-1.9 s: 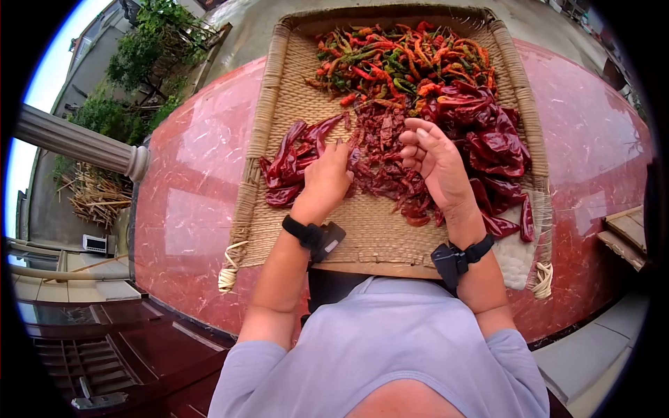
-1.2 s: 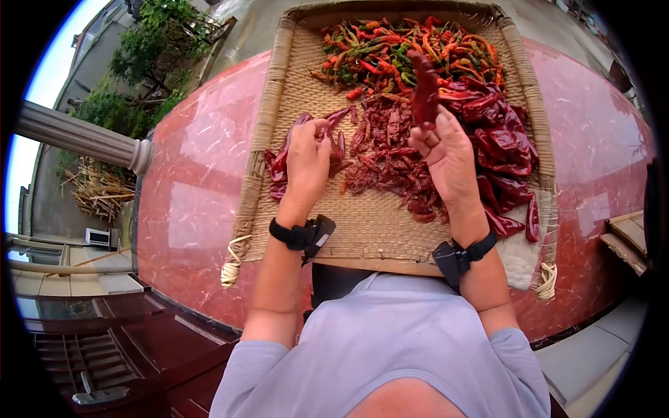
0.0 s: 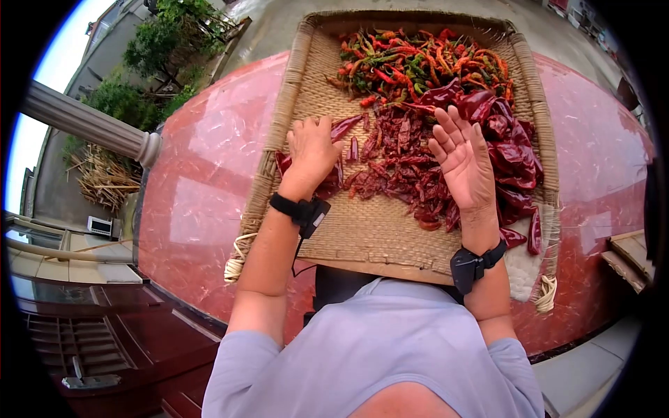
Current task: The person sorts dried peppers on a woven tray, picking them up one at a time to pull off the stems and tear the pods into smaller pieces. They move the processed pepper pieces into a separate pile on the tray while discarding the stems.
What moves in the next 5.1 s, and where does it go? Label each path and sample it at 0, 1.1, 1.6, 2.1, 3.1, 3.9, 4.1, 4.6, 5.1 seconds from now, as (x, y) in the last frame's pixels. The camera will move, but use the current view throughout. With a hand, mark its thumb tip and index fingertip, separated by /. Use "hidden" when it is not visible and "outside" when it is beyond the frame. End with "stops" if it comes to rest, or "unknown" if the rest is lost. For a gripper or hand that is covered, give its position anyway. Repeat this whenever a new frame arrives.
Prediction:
long dried red pepper: (344, 127) (400, 150) (446, 175) hidden hidden hidden hidden hidden hidden
left hand: (341, 147)/(330, 121) (386, 158)/(378, 147) (351, 133)/(362, 139) (304, 168)/(300, 150) (320, 175)/(313, 158) (343, 167)/(338, 154) (342, 156)/(337, 149) (342, 175)/(341, 155) (342, 204)/(332, 188)
right hand: (467, 124)/(450, 110) (425, 143)/(414, 143) (379, 186)/(370, 183) (453, 131)/(427, 123) (446, 135)/(428, 127) (380, 179)/(372, 173) (380, 180)/(372, 171) (376, 183)/(373, 185) (417, 186)/(406, 176)

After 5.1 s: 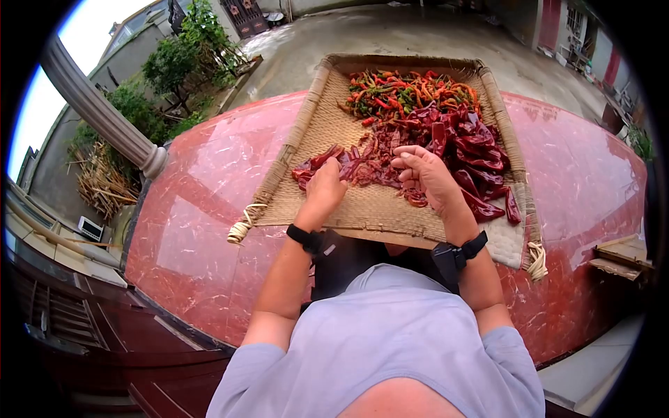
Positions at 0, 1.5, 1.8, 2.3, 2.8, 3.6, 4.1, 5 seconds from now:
dried red pepper: hidden hidden hidden (335, 124) (391, 162) hidden hidden hidden
left hand: (346, 184)/(339, 171) (371, 171)/(369, 160) (335, 158)/(327, 150) (340, 137)/(334, 139) (397, 166)/(399, 179) (401, 192)/(402, 190) (314, 186)/(316, 175) (335, 172)/(339, 164)
right hand: (405, 153)/(397, 151) (421, 162)/(419, 149) (430, 162)/(432, 149) (411, 170)/(411, 158) (406, 163)/(401, 155) (401, 178)/(401, 168) (443, 161)/(451, 146) (447, 161)/(456, 145)

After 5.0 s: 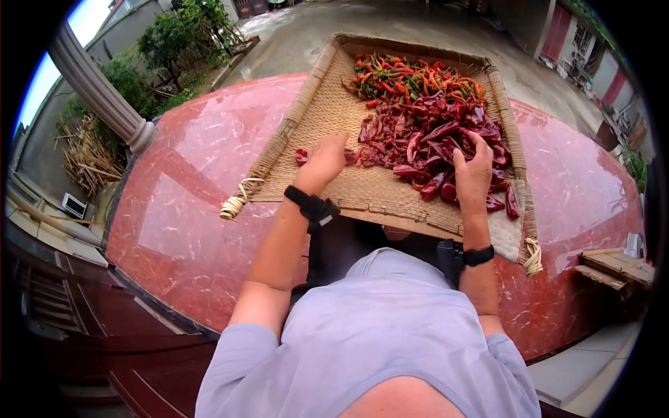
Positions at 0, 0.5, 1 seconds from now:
right hand: (457, 149)/(467, 134) (421, 163)/(422, 148) (448, 146)/(447, 139)

